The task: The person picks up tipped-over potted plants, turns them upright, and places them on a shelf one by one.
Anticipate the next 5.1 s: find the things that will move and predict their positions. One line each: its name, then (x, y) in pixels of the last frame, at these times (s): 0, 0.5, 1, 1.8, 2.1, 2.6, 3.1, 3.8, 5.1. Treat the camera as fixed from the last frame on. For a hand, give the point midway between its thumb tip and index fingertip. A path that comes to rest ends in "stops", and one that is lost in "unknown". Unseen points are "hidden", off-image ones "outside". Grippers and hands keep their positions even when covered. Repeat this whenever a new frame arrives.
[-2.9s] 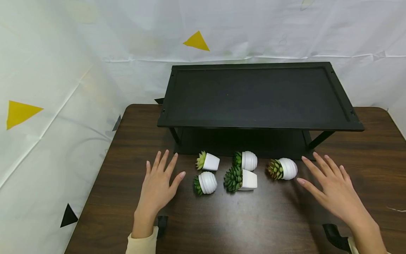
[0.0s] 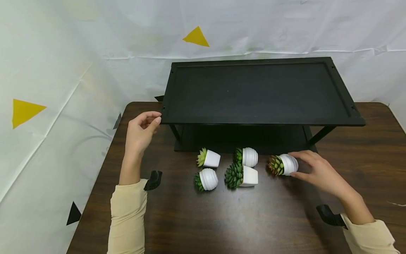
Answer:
reddish succulent in round white pot: (283, 165) (283, 165) (284, 164) (289, 164) (293, 164) (297, 166) (299, 166) (298, 165) (314, 154)
right hand: (288, 164) (285, 164) (285, 163) (293, 162) (295, 164) (298, 165) (298, 166) (296, 165) (311, 156)

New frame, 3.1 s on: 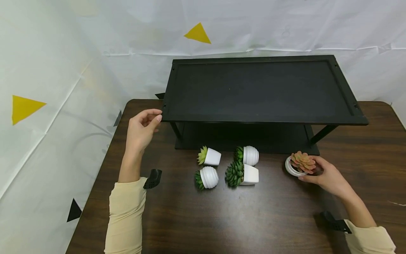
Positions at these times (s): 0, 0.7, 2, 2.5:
reddish succulent in round white pot: (299, 164) (299, 164) (315, 153) (313, 138)
right hand: (299, 165) (297, 164) (312, 155) (309, 144)

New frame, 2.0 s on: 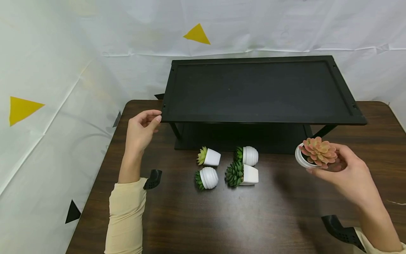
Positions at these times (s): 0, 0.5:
reddish succulent in round white pot: (315, 153) (312, 138)
right hand: (312, 155) (308, 144)

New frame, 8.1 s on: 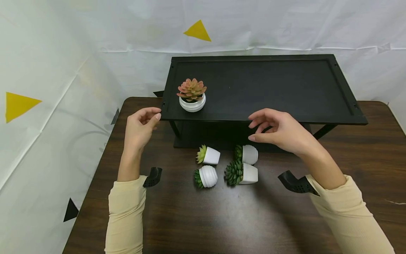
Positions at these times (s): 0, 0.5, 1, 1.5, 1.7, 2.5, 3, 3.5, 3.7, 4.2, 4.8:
dark green succulent in square white pot: (241, 173) (241, 173) (241, 173) (241, 173) (241, 173) (241, 173) (240, 173) (242, 172) (242, 172) (244, 173) (253, 173)
right hand: (248, 129) (251, 141) (250, 157) (248, 166) (246, 168) (243, 169) (243, 169) (244, 170) (245, 170) (249, 170) (261, 171)

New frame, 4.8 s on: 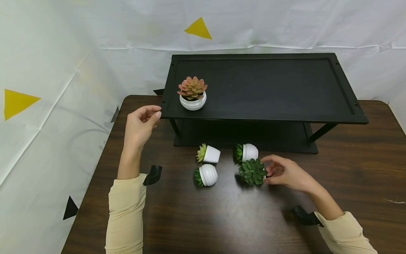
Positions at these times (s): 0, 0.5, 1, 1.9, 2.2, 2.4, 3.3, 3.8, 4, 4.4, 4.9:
dark green succulent in square white pot: (254, 172) (260, 173) (260, 174) (259, 174) (262, 174) (264, 174) (273, 162) (270, 146) (267, 139) (264, 131) (260, 113)
right hand: (261, 170) (267, 170) (267, 170) (267, 172) (269, 172) (271, 171) (281, 161) (279, 146) (276, 140) (273, 132) (271, 114)

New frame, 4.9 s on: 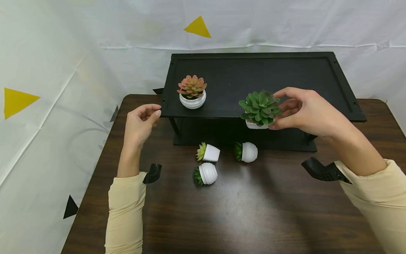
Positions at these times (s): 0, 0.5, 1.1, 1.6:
dark green succulent in square white pot: (259, 111) (252, 97) (240, 86) (231, 84)
right hand: (270, 112) (262, 98) (249, 87) (240, 85)

